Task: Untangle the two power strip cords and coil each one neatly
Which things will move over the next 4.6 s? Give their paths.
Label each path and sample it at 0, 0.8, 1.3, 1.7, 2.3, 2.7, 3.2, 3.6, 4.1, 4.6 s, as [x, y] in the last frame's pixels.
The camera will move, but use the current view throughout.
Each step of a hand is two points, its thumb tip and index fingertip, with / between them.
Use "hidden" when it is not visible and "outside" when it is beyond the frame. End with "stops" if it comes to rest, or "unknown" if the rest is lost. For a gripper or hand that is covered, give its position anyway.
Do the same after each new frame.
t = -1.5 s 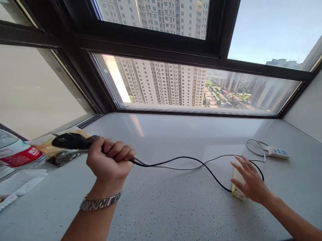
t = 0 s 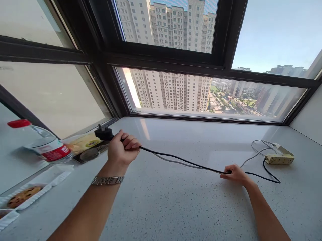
cream power strip with black cord: [280, 159] [278, 157] [278, 158] [280, 159] [281, 158] [280, 159] [283, 158] [275, 155] [273, 155] [271, 154]
left hand: [126, 131]/[122, 139] [155, 125]/[155, 135] [138, 136]/[140, 138] [152, 134]/[147, 141] [168, 153]/[165, 159] [200, 169]/[197, 143] [223, 134]/[217, 148] [200, 134]/[200, 146] [223, 163]/[217, 178] [209, 159]/[208, 162]
right hand: [220, 175]/[228, 178] [211, 177]/[213, 182] [222, 166]/[234, 173] [215, 186]/[220, 187] [238, 157]/[237, 166] [233, 164]/[234, 175] [223, 168]/[218, 163] [227, 192]/[234, 198] [232, 144]/[231, 146] [232, 159]/[228, 167]

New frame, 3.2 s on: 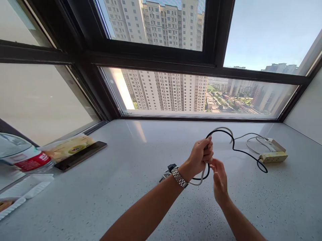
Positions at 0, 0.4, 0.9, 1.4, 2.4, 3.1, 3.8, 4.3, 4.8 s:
cream power strip with black cord: [273, 157] [266, 154] [264, 154] [263, 153] [263, 156] [260, 157] [260, 167] [261, 166] [257, 167]
white power strip with grey cord: [277, 145] [276, 145] [274, 146] [273, 146] [269, 146] [266, 146] [263, 149] [262, 152] [257, 154]
left hand: [213, 135]/[208, 149] [189, 135]/[190, 148] [213, 165]/[208, 181] [200, 160]/[200, 164] [218, 175]/[217, 162] [207, 174]/[213, 178] [163, 156]/[161, 167] [179, 164]/[176, 170] [189, 165]/[187, 168]
right hand: [215, 170]/[211, 164] [219, 194]/[227, 200] [224, 144]/[224, 146] [225, 160]/[221, 167] [228, 162]/[224, 165] [226, 155]/[209, 148] [214, 197]/[230, 200] [208, 177]/[206, 180] [261, 153]/[263, 152]

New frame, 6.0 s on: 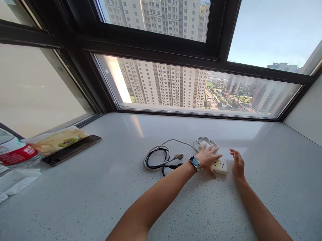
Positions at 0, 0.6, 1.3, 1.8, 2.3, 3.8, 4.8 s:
cream power strip with black cord: [219, 167] [170, 127] [154, 121] [154, 122] [157, 122] stops
white power strip with grey cord: [206, 146] [157, 125] [137, 119] [139, 120] [139, 122] [141, 124] [142, 131]
left hand: [215, 176]/[224, 155] [178, 134]/[174, 124] [145, 161]/[148, 152] [136, 155]/[139, 150] [172, 162]/[176, 155] [171, 157]/[172, 154] [175, 160]/[174, 152]
right hand: [236, 152]/[229, 150] [238, 152]/[229, 155] [234, 150]/[227, 156] [238, 149]/[234, 158] [228, 150]/[232, 159] [199, 166]/[201, 159] [198, 174]/[200, 162]

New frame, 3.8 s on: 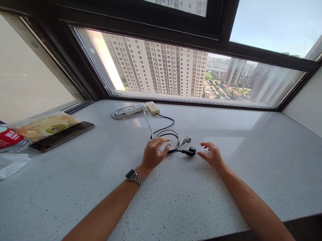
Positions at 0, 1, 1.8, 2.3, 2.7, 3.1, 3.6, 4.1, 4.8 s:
white power strip with grey cord: [134, 109] [136, 116] stops
left hand: [168, 144]/[169, 141] [173, 146]/[172, 138] [171, 149]/[173, 136] [173, 152]/[172, 138] [173, 151]/[172, 138] [173, 151]/[172, 138] [174, 151]/[172, 137] [178, 156]/[171, 137] [180, 154]/[181, 152]
right hand: [197, 152]/[199, 145] [196, 160]/[198, 149] [200, 159]/[198, 149] [199, 164]/[196, 145] [200, 165]/[197, 144] [200, 164]/[199, 147] [199, 164]/[200, 150] [198, 160]/[202, 149] [196, 159]/[202, 147]

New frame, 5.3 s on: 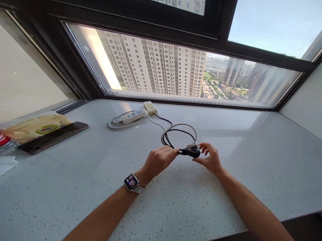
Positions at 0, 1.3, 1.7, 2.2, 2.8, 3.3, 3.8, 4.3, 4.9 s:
left hand: [177, 154]/[179, 150] [178, 153]/[173, 154] [180, 154]/[173, 159] [180, 155]/[174, 159] [179, 155]/[174, 159] [179, 155]/[174, 159] [180, 154]/[174, 159] [180, 154]/[173, 159] [180, 154]/[177, 153]
right hand: [192, 159]/[199, 147] [198, 153]/[195, 149] [197, 153]/[192, 148] [197, 153]/[194, 145] [197, 155]/[194, 144] [198, 156]/[195, 144] [201, 155]/[196, 143] [198, 152]/[195, 143] [197, 152]/[193, 141]

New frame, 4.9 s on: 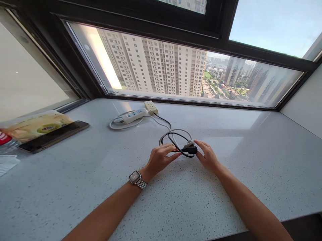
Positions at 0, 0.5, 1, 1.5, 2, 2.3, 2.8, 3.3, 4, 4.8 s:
left hand: [180, 153]/[178, 152] [182, 155]/[181, 145] [184, 156]/[178, 150] [182, 154]/[179, 149] [177, 160]/[178, 153] [168, 147]/[163, 137] [162, 137]/[160, 123] [197, 139]/[202, 133] [223, 142]/[228, 141] [188, 153]/[186, 150]
right hand: [197, 152]/[193, 141] [194, 156]/[187, 150] [190, 159]/[189, 149] [193, 155]/[193, 146] [203, 145]/[201, 145] [198, 152]/[195, 152] [192, 164]/[182, 164] [197, 156]/[194, 150] [232, 135]/[223, 142] [258, 161]/[255, 163]

